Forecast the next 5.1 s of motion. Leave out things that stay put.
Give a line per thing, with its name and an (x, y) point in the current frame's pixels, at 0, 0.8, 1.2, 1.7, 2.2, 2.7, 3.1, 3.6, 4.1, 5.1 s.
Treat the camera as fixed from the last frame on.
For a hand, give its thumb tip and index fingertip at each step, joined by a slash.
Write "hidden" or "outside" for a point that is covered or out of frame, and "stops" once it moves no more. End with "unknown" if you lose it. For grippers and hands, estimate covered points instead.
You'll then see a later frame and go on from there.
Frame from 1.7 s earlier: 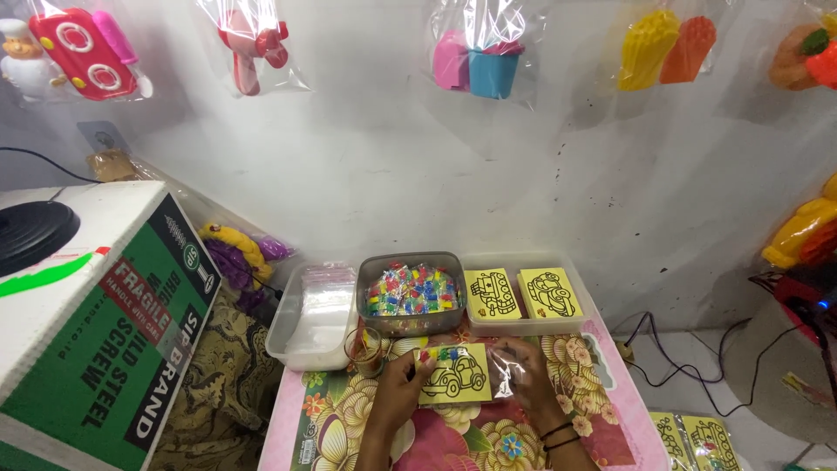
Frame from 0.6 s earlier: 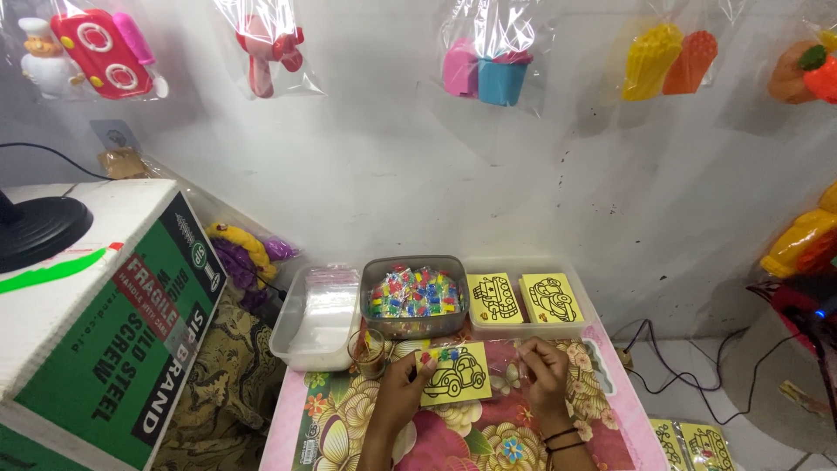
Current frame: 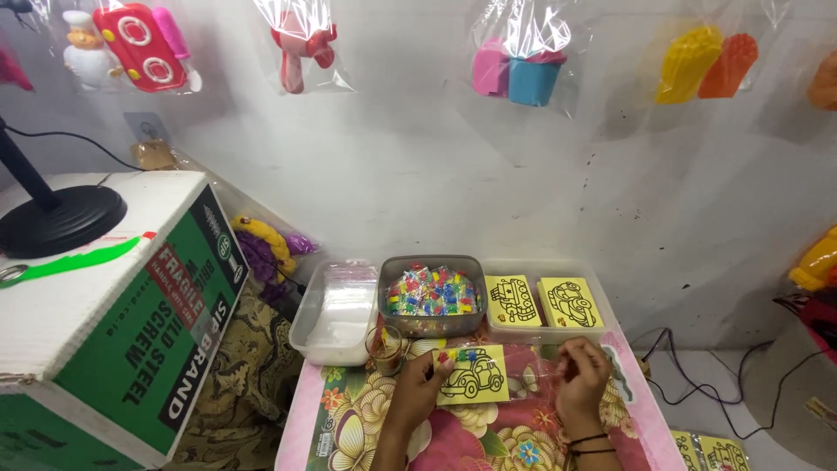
small thin stick: hidden hidden hidden hidden hidden (532, 333) (555, 342) (541, 357) (534, 352) (540, 355)
left hand: (451, 363)/(448, 378) (442, 368)/(440, 368) (438, 377)/(435, 367) (437, 377)/(435, 364) (442, 368)/(440, 373) (445, 361)/(445, 376) (449, 360)/(454, 366) stops
right hand: (571, 346)/(565, 352) (394, 375)/(383, 354) (382, 383)/(383, 346) (384, 366)/(380, 363) (389, 347)/(391, 351) (540, 316)/(543, 323) (544, 335)/(550, 349) (540, 354)/(542, 358) (537, 358)/(544, 361) (542, 350)/(549, 358)

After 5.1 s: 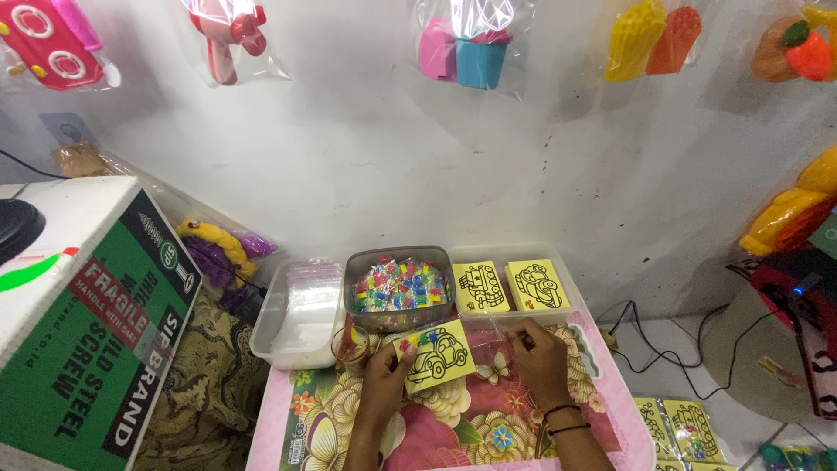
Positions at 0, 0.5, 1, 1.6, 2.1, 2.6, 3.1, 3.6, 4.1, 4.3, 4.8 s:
small thin stick: (504, 339) (520, 323) (537, 317) hidden hidden hidden hidden hidden hidden hidden hidden
right hand: (505, 334)/(512, 341) (509, 329)/(525, 314) (535, 327)/(536, 310) (507, 335)/(503, 327) stops

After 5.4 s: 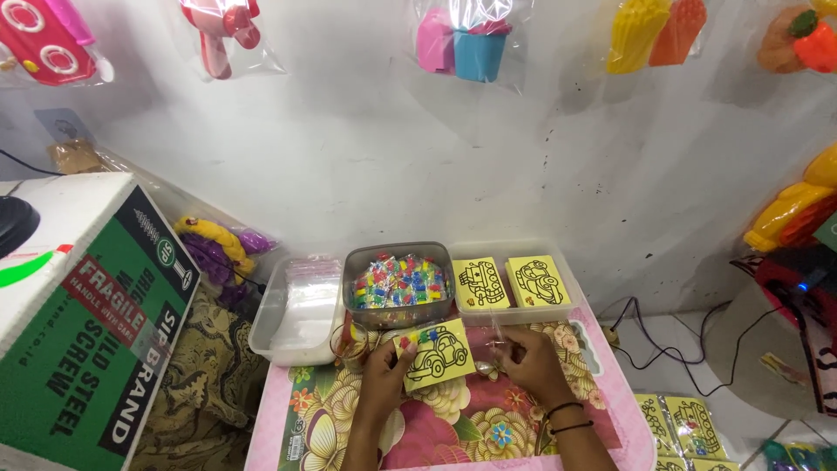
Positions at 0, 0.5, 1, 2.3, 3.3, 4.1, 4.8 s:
yellow car picture card in clear plastic sleeve: (435, 355) (436, 355) (436, 355) (437, 359) (464, 366) (456, 366) (456, 367)
left hand: (414, 347)/(420, 352) (414, 348)/(420, 352) (414, 348)/(420, 351) (415, 351)/(421, 355) (448, 367)/(449, 357) (442, 369)/(442, 348) (442, 370)/(442, 348)
right hand: (494, 355)/(489, 338) (496, 340)/(493, 330) (506, 331)/(506, 328) (500, 340)/(498, 326) (482, 359)/(476, 352) (484, 364)/(480, 355) (482, 369)/(479, 363)

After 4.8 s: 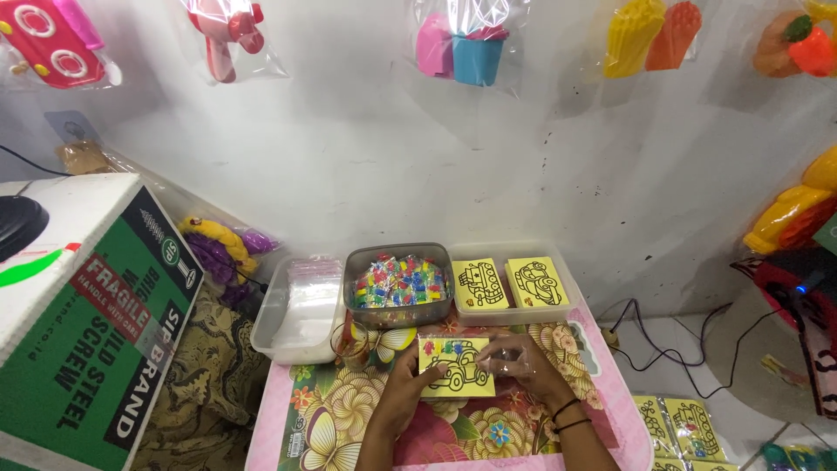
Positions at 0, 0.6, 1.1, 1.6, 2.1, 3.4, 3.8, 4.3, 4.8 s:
right hand: (482, 368)/(479, 363) (483, 363)/(482, 357) (480, 364)/(481, 359) (484, 357)/(484, 357) (484, 358)/(483, 353) (475, 370)/(467, 363) (484, 374)/(467, 350) (478, 378)/(463, 355) (504, 338)/(482, 343)

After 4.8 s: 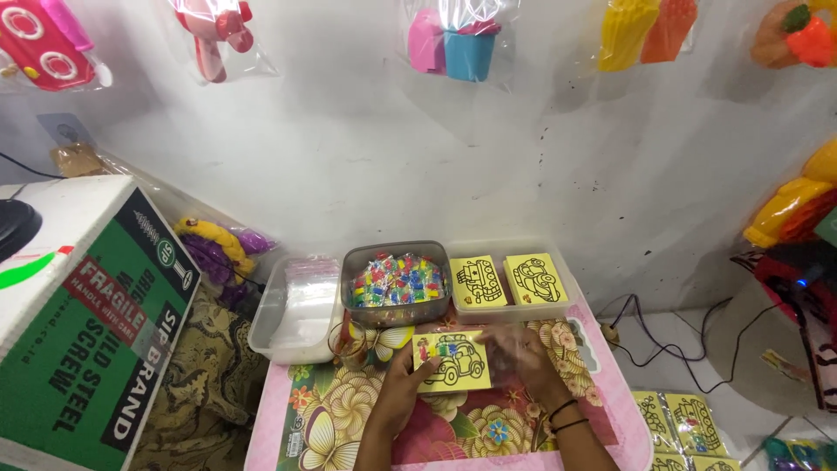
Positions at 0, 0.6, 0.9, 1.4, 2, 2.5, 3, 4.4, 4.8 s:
yellow car picture card in clear plastic sleeve: (451, 361) (446, 354) (439, 347) (452, 349) (469, 372) (463, 369) stops
left hand: (436, 361)/(436, 341) (431, 358)/(431, 340) (425, 354)/(425, 335) (436, 358)/(438, 348) (440, 349)/(450, 342) (441, 346)/(424, 317) (436, 350)/(420, 319) (430, 344)/(432, 334) (430, 345)/(432, 342)
right hand: (504, 336)/(482, 341) (506, 333)/(495, 334) (527, 321)/(518, 320) (470, 357)/(467, 328) (474, 357)/(490, 299) (477, 357)/(486, 303) (477, 357)/(487, 305) (476, 354)/(471, 326) (477, 356)/(475, 331)

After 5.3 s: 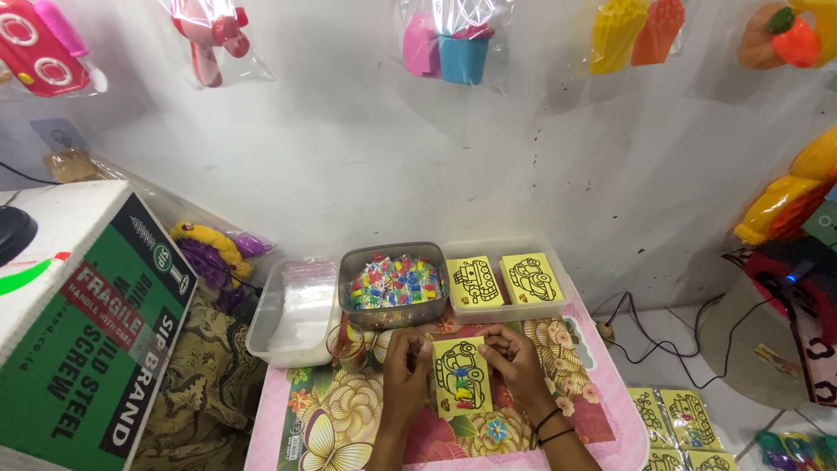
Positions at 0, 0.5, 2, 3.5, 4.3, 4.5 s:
left hand: (428, 345)/(431, 347) (432, 348)/(436, 349) (428, 347)/(429, 352) (458, 364)/(443, 334) stops
right hand: (481, 352)/(477, 339) (485, 347)/(483, 346) (481, 343)/(478, 343) (467, 363)/(460, 338) stops

